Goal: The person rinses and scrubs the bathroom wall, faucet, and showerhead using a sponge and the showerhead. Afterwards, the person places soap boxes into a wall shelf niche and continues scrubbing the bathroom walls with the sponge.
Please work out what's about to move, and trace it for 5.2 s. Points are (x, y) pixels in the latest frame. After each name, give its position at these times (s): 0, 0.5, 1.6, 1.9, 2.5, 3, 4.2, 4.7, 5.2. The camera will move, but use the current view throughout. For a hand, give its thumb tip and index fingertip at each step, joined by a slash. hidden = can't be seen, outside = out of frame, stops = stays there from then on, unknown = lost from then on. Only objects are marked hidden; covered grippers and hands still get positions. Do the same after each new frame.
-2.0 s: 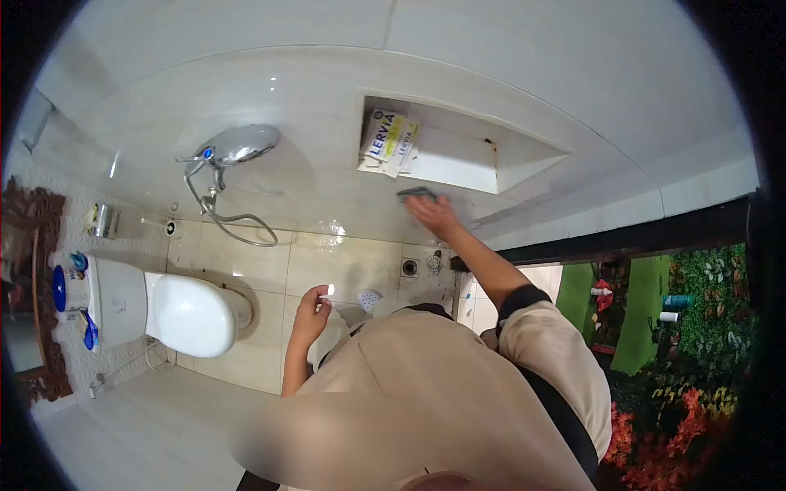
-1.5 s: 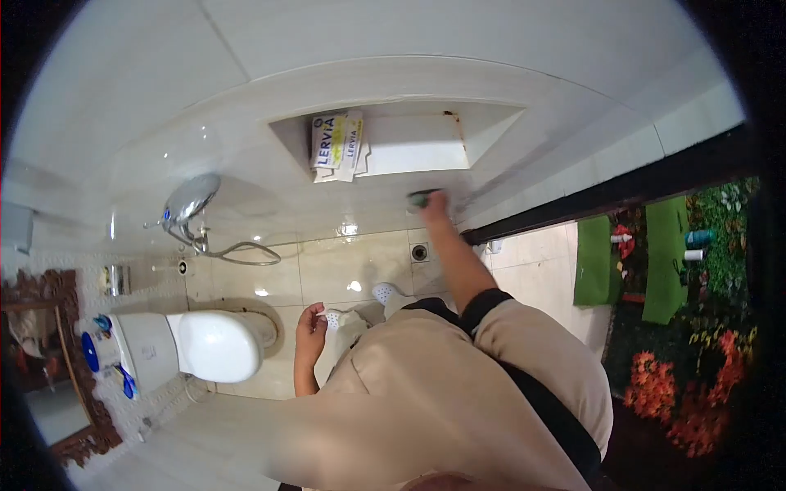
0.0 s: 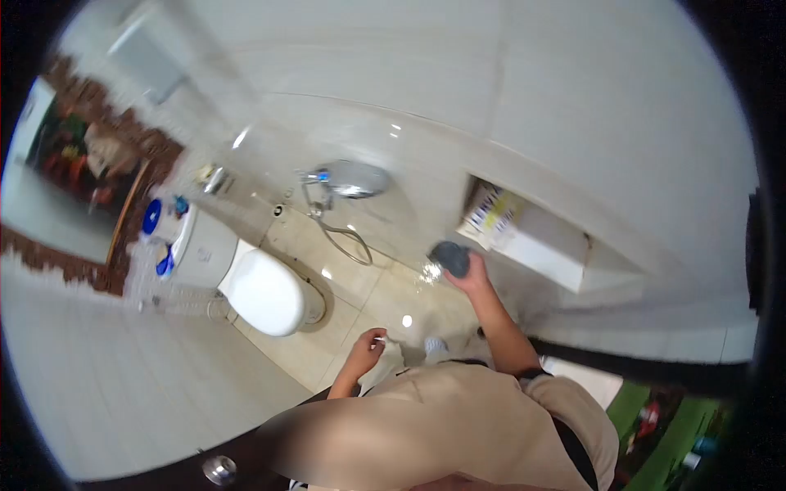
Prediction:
green and gray scrub sponge: (450, 258) (474, 167) (186, 72) (194, 105) (252, 150) (215, 275) (185, 340) (162, 389) (95, 393)
bathroom door with metal knob: (209, 473) (209, 473) hidden hidden outside outside outside outside outside
left hand: (382, 343)/(384, 332) (356, 294)/(357, 283) (265, 283)/(268, 276) (255, 306)/(257, 302) (274, 389)/(276, 390) (281, 403)/(281, 407) (337, 379)/(341, 385) (367, 373)/(373, 377) (385, 378)/(393, 383)
right hand: (459, 253)/(450, 249) (491, 213)/(467, 168) (205, 94)/(193, 84) (202, 118)/(194, 110) (253, 167)/(254, 162) (215, 269)/(211, 270) (178, 329)/(181, 341) (149, 374)/(158, 393) (86, 385)/(90, 388)

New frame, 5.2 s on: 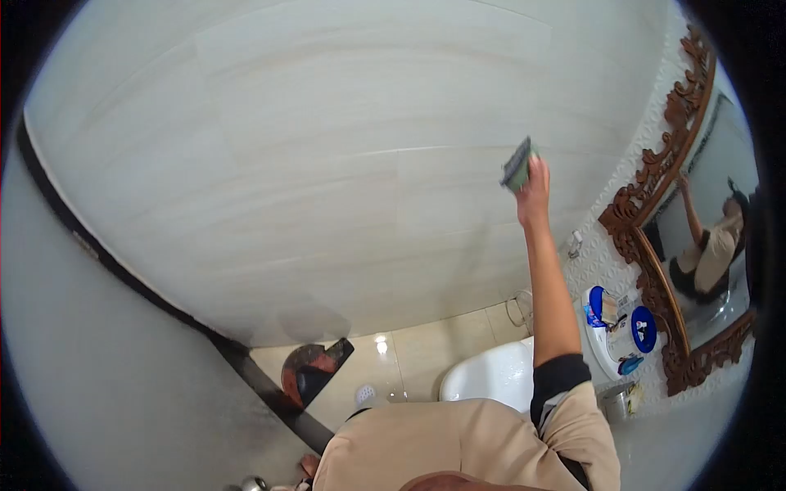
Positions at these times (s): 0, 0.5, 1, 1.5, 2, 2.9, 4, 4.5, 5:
green and gray scrub sponge: (518, 166) (282, 158) (384, 52) (524, 28) (525, 67) (383, 186) (452, 140) (405, 144) (474, 138)
bathroom door with metal knob: (123, 387) (97, 281) stops
left hand: (321, 457)/(313, 454) (292, 402)/(285, 400) (249, 232)/(229, 215) (252, 169)/(207, 146) (251, 168)/(210, 146) unknown
right hand: (536, 160)/(529, 155) (291, 175)/(277, 165) (383, 94)/(381, 76) (497, 36)/(507, 23) (505, 84)/(514, 75) (406, 189)/(404, 175) (440, 154)/(440, 143) (414, 159)/(410, 148) (449, 152)/(455, 139)

